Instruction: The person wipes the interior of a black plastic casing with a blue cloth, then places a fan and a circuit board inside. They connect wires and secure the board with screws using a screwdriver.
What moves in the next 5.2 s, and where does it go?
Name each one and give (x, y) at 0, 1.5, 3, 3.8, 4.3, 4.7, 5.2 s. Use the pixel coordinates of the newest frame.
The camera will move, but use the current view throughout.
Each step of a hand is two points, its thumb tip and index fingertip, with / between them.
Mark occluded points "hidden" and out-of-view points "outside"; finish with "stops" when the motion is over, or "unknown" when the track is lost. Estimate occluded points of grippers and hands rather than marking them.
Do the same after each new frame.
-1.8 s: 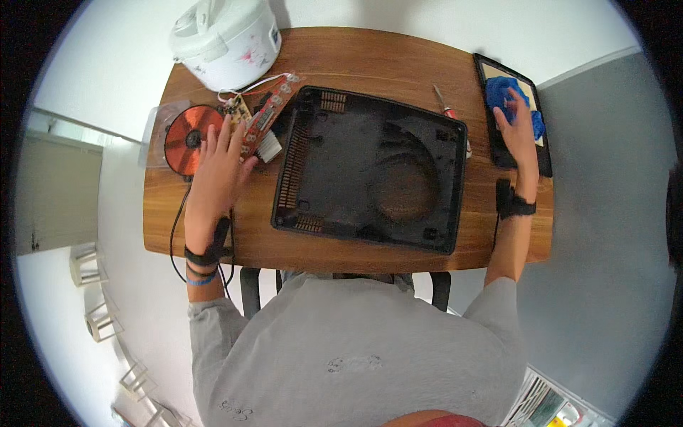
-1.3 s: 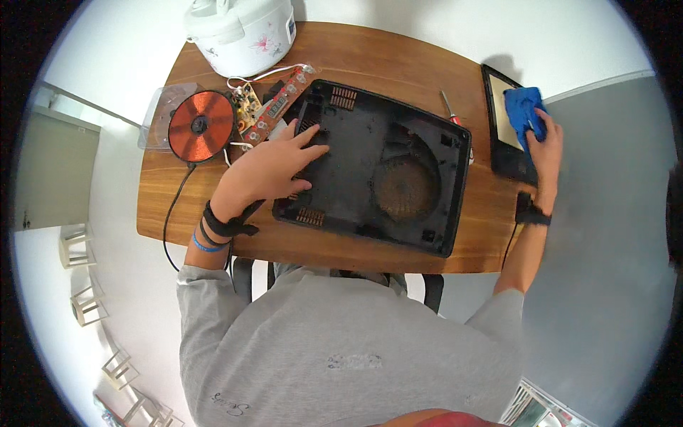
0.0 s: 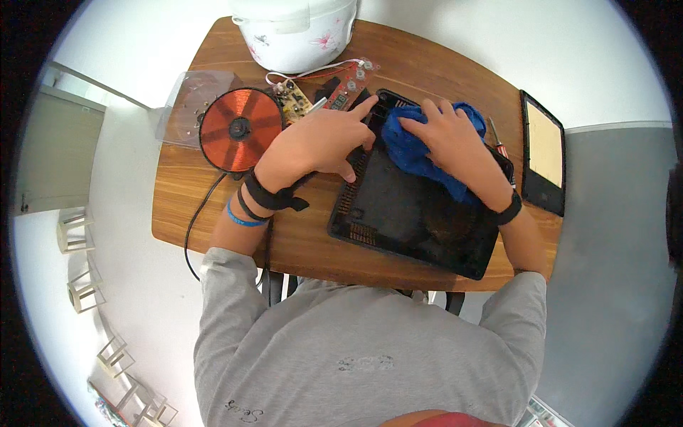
blue cloth: (418, 144) (420, 162) (386, 226) (401, 144) (399, 215) (398, 227) (449, 167)
left hand: (343, 175)/(361, 147) (345, 176)/(362, 149) (344, 174)/(359, 147) (343, 175)/(358, 145) (340, 175)/(359, 143) (337, 173)/(353, 143) (346, 187)/(394, 150)
right hand: (429, 146)/(404, 123) (429, 172)/(417, 139) (417, 255)/(382, 233) (426, 168)/(410, 127) (431, 224)/(406, 207) (430, 239)/(403, 224) (451, 205)/(440, 166)

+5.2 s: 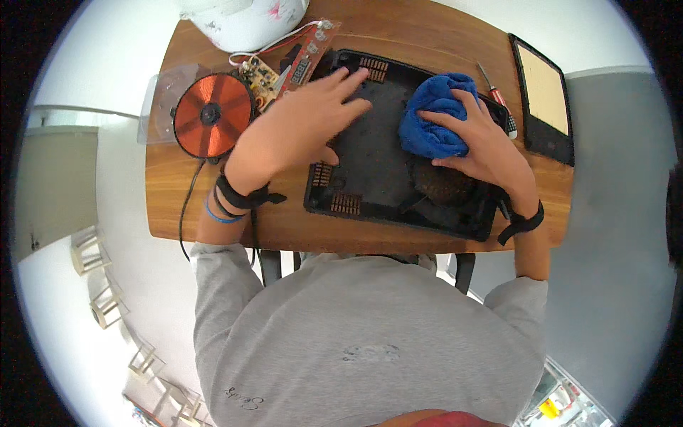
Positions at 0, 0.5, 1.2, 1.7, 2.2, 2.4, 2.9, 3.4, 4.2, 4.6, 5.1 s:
blue cloth: (435, 115) (458, 144) (483, 142) (441, 145) (476, 111) (449, 91) (500, 145) (477, 182) (456, 85) (447, 83) (501, 148)
left hand: (326, 151)/(369, 104) (322, 158)/(379, 120) stops
right hand: (445, 157)/(424, 115) (486, 178)/(460, 166) (510, 167)/(489, 153) (441, 179)/(423, 171) (486, 141)/(477, 101) (470, 112)/(444, 78) (519, 177)/(500, 152) (487, 213)/(476, 193) (466, 100)/(449, 71) (456, 92)/(433, 68) (515, 174)/(494, 148)

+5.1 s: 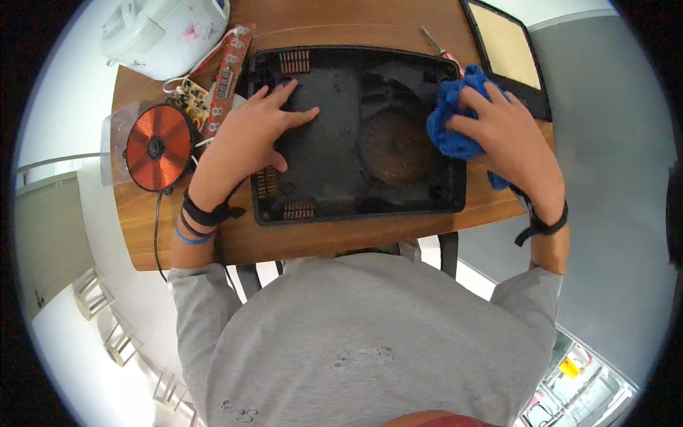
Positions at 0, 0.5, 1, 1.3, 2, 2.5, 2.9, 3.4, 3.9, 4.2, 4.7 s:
blue cloth: (459, 115) (416, 190) (453, 142) (455, 71) (298, 56) (415, 70) (478, 167) (471, 146) (353, 189) (400, 190) (455, 135)
left hand: (271, 163)/(316, 111) (268, 165)/(315, 109) (275, 164)/(315, 109) (277, 160)/(316, 107) (278, 163)/(320, 109) (277, 162)/(322, 109) (275, 163)/(322, 112) (287, 175)/(317, 115) (281, 178)/(315, 119) stops
right hand: (481, 141)/(450, 117) (433, 214)/(405, 189) (469, 150)/(447, 125) (462, 78)/(451, 41) (331, 62)/(278, 43) (437, 69)/(413, 34) (497, 178)/(483, 149) (494, 154)/(468, 121) (359, 222)/(330, 223) (416, 217)/(391, 211) (451, 139)/(468, 99)

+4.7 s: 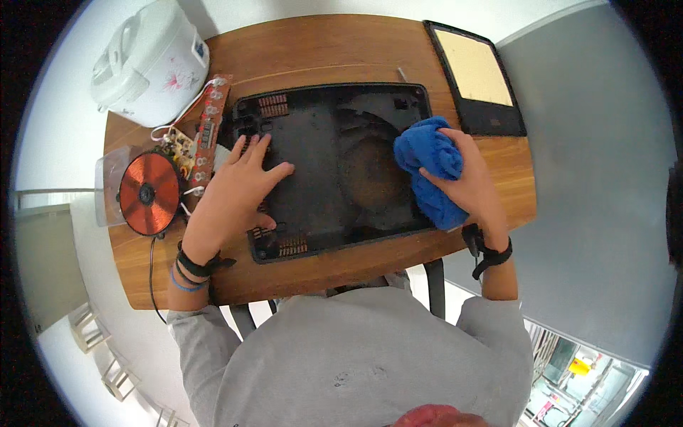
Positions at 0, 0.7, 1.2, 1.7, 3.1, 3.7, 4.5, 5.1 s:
blue cloth: (431, 165) (324, 220) (281, 191) (298, 184) (362, 48) stops
black plastic casing: (337, 169) (332, 155) (329, 158) (335, 159) (341, 163) (335, 160) stops
long red display circuit board: (206, 135) (206, 135) (206, 135) (206, 135) (206, 135) (206, 135) (211, 132) (185, 125)
left hand: (263, 220)/(291, 165) (263, 188)/(294, 154) (237, 162)/(274, 115) (241, 163)/(266, 131) (233, 172)/(255, 150) (214, 168)/(212, 107) (212, 147)/(204, 100) (191, 145)/(181, 98)
right hand: (427, 169)/(442, 128) (350, 236)/(301, 214) (313, 205)/(265, 190) (330, 188)/(278, 182) (411, 146)/(399, 109) (421, 135)/(401, 115) stops

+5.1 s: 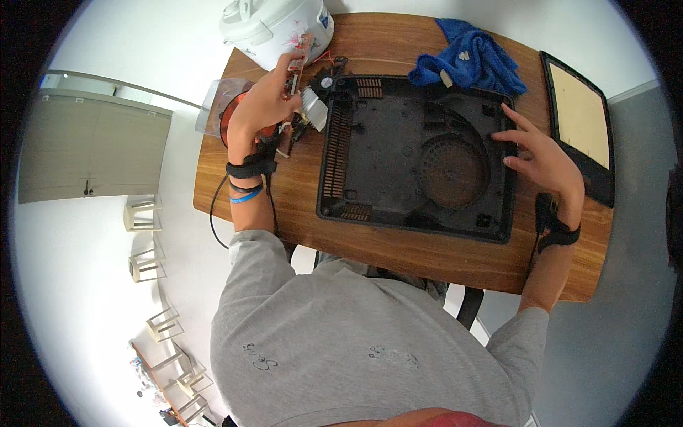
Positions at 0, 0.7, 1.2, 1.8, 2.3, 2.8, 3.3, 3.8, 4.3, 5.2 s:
round copper induction coil: (233, 117) (233, 117) (249, 121) (242, 111) (234, 98) (239, 106) (232, 121) (215, 139) (192, 148) (182, 158)
long red display circuit board: (296, 77) (300, 109) (300, 109) (300, 109) (300, 109) (300, 109) (300, 109) (300, 109) (301, 140) (333, 76)
yellow circuit board with heatsink: (297, 115) (297, 115) (297, 115) (297, 115) (292, 105) (283, 116) (273, 117) (247, 131) (240, 138) (222, 149)
left hand: (299, 96)/(300, 56) (281, 115)/(273, 82) (257, 124)/(230, 103) (222, 108)/(207, 103) (210, 99)/(197, 96) (213, 110)/(204, 106) (209, 121)/(204, 117) (204, 143)/(200, 138) (203, 148)/(194, 142) (201, 163)/(182, 159)
right hand: (509, 162)/(497, 135) (509, 162)/(497, 133) (515, 161)/(499, 133) (513, 160)/(500, 132) (516, 157)/(503, 128) (510, 159)/(496, 130) (512, 159)/(501, 131) (444, 180)/(415, 138) (328, 117)/(292, 109) (368, 35)/(324, 34)

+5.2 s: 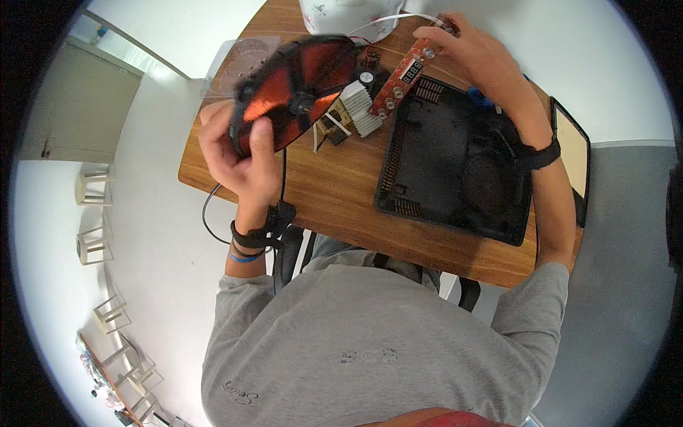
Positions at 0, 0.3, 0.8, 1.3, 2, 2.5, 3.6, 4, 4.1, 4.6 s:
round copper induction coil: (299, 98) (348, 110) (348, 52) (326, 64) (241, 73) (248, 74) (299, 87) (456, 101) (471, 109) (452, 83)
long red display circuit board: (410, 73) (451, 76) (484, 72) (463, 115) (409, 113) (408, 109) (530, 182) (534, 207) (531, 210) (527, 201)
yellow circuit board with heatsink: (344, 109) (357, 86) (385, 78) (385, 87) (312, 89) (307, 95) (416, 140) (451, 153) (452, 157) (446, 149)
black cooling fan: (366, 77) (366, 77) (366, 77) (366, 77) (366, 77) (375, 100) (502, 154) (502, 169) (498, 163) (486, 169)
left hand: (259, 119)/(232, 105) (322, 137)/(288, 123) (285, 86)/(210, 75) (255, 91)/(187, 79) (181, 109)/(148, 109) (193, 104)/(158, 107) (127, 158)/(97, 102) (370, 75)/(316, 14) (384, 80)/(342, 19) (408, 47)/(392, 18)
right hand: (449, 50)/(419, 33) (492, 63)/(471, 36) (524, 72)/(522, 44) (500, 100)/(487, 78) (407, 79)/(407, 69) (377, 67)/(375, 58) (545, 125)/(537, 116) (541, 149)/(533, 144) (535, 151)/(527, 146) (521, 140)/(510, 143)

